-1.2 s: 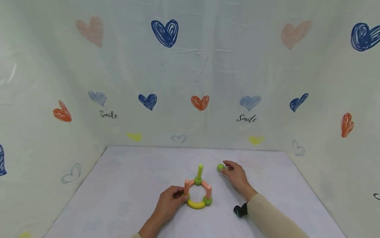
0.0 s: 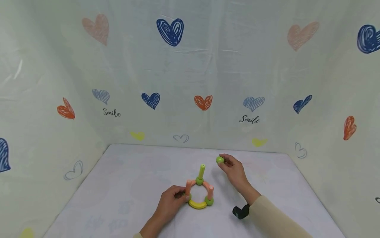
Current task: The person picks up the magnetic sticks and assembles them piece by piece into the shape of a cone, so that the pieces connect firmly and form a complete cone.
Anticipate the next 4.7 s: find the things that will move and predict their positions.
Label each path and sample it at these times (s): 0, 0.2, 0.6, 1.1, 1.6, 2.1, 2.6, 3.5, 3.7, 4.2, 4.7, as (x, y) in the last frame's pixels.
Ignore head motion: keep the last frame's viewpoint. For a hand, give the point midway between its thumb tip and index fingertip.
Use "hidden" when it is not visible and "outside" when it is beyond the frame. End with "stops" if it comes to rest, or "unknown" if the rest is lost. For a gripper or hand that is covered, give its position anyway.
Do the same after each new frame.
green magnetic ball: (220, 161) (219, 161) (209, 160) (205, 162) (202, 165) (199, 169) (197, 172) stops
left hand: (187, 196) (187, 196) (188, 195) (188, 195) (188, 195) (189, 194) (189, 194) (189, 193) (189, 193) (192, 179) (198, 174)
right hand: (218, 161) (216, 162) (208, 161) (203, 164) (200, 167) (197, 171) (194, 174) (194, 174) (195, 173) (210, 177) (209, 194)

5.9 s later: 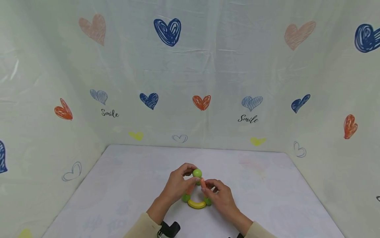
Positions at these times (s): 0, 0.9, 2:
magnetic stick frame with ring base: (197, 194) (197, 194) (200, 187)
right hand: (200, 189) (200, 189) (202, 179)

